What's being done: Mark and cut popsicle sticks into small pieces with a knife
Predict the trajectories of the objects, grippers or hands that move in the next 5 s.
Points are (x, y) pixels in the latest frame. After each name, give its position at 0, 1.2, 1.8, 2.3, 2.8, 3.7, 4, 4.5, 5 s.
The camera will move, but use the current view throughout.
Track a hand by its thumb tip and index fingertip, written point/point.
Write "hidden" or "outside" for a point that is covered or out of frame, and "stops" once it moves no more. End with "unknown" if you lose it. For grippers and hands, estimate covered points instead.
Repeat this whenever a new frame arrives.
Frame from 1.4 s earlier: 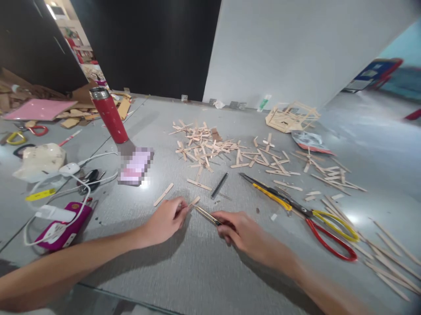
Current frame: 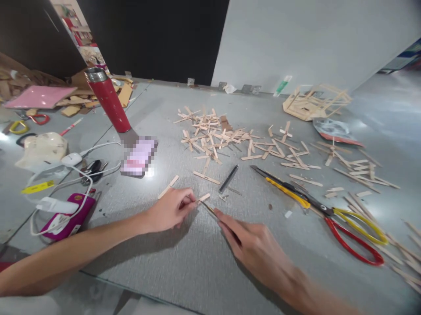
slim metal tweezers: (212, 212) (207, 214) (220, 205) hidden hidden (210, 208) (206, 203) (208, 208) (210, 205)
right hand: (223, 226)/(210, 212) (237, 240)/(211, 219) (220, 208)/(214, 213) unknown

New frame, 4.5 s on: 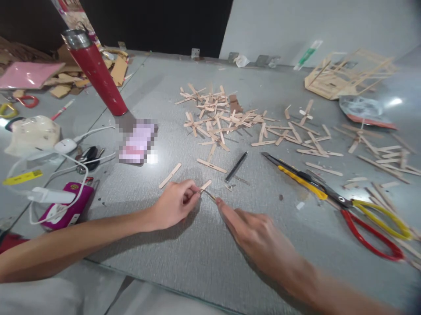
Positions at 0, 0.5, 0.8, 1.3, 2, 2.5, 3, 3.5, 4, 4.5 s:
short wooden popsicle stick: (203, 187) (204, 187) (204, 187) (215, 192) (206, 190) (200, 188) stops
slim metal tweezers: (212, 198) (215, 195) (214, 194) (225, 208) (218, 198) (208, 192) (206, 189) (209, 192) (205, 191) hidden
left hand: (201, 195)/(198, 200) (200, 194)/(198, 200) (200, 194)/(198, 200) (195, 213)/(206, 209) (197, 196)/(194, 212) (197, 195)/(192, 203) stops
right hand: (241, 222)/(214, 203) (233, 207)/(217, 202) (236, 212)/(215, 201) (235, 219)/(225, 199) (251, 217)/(225, 198) (231, 204)/(214, 192) (234, 196)/(221, 200) (235, 208)/(215, 192) (231, 203)/(213, 195) (227, 199)/(216, 204)

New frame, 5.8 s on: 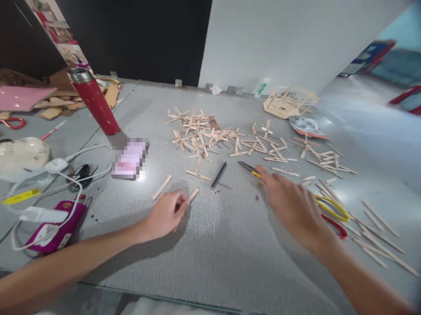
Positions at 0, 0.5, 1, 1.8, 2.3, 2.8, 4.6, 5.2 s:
slim metal tweezers: (253, 169) (284, 170) stops
yellow and black utility knife: (255, 173) (252, 181) (209, 215) (207, 209) (207, 209) (207, 204) (204, 203) (195, 198)
right hand: (276, 190)/(258, 170) (259, 184)/(260, 183) (222, 222)/(210, 207) (222, 221)/(208, 206) (222, 221)/(208, 205) (222, 210)/(204, 199) (221, 215)/(204, 200) (223, 209)/(203, 201)

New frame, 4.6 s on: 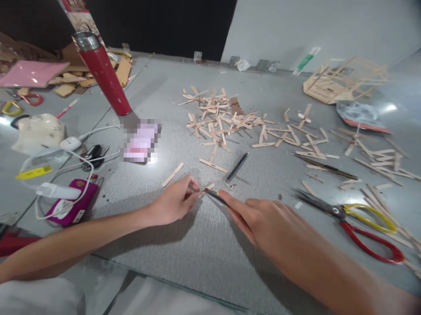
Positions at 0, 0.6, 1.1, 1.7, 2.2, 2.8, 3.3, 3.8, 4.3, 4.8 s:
short wooden popsicle stick: (207, 190) (201, 194) (201, 192) (203, 188) (204, 188) (201, 192) (204, 190) (201, 197) stops
yellow and black utility knife: (222, 201) (214, 193) (211, 189) (215, 192) (228, 200) (222, 190) (226, 199) (229, 200) (233, 201) (241, 191)
left hand: (201, 194)/(196, 196) (200, 194)/(195, 198) (200, 194)/(194, 197) (200, 193)/(194, 198) (198, 193)/(194, 198) (200, 193)/(195, 198) (201, 205)/(199, 195) (201, 209)/(211, 186) stops
right hand: (237, 212)/(218, 194) (241, 206)/(216, 195) (236, 197)/(220, 197) (238, 200)/(216, 194) (246, 213)/(215, 197) (229, 195)/(217, 198) (246, 209)/(216, 195) unknown

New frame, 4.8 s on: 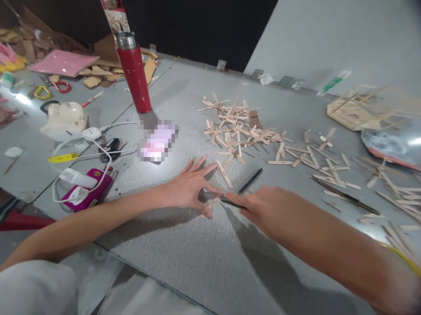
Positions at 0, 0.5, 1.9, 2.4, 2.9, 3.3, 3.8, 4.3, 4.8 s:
short wooden popsicle stick: (213, 202) (212, 203) (212, 198) (212, 198) (212, 198) (207, 214) (218, 207) (213, 214) (222, 175)
yellow and black utility knife: (257, 206) (269, 195) (257, 191) (264, 194) (263, 193) (265, 194) (262, 196) stops
left hand: (210, 219)/(223, 195) (215, 222)/(220, 192) (200, 192)/(222, 185) unknown

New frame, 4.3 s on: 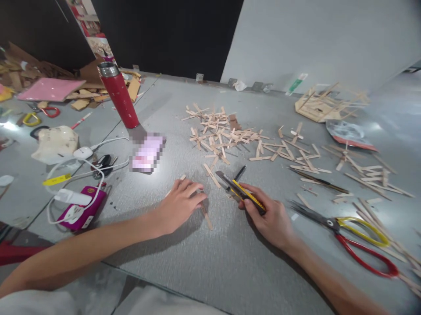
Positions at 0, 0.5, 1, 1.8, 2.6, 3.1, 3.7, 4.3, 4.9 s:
short wooden popsicle stick: (206, 214) (205, 176) (201, 177) (201, 204) stops
yellow and black utility knife: (243, 192) (243, 191) (241, 191) (233, 220) (228, 218) (230, 216) (232, 208) stops
left hand: (199, 202)/(203, 201) (198, 186)/(190, 193) (191, 191)/(189, 189) (195, 201)/(191, 209) (193, 200)/(188, 208) (192, 201)/(187, 209) (190, 200)/(188, 207) (195, 201)/(192, 209) (194, 202)/(190, 208)
right hand: (246, 198)/(239, 186) (245, 198)/(238, 186) (243, 197)/(237, 186) (242, 227)/(223, 213) (239, 228)/(219, 213) (249, 223)/(218, 208) (245, 214)/(216, 206) (243, 211)/(217, 202) (241, 216)/(211, 204)

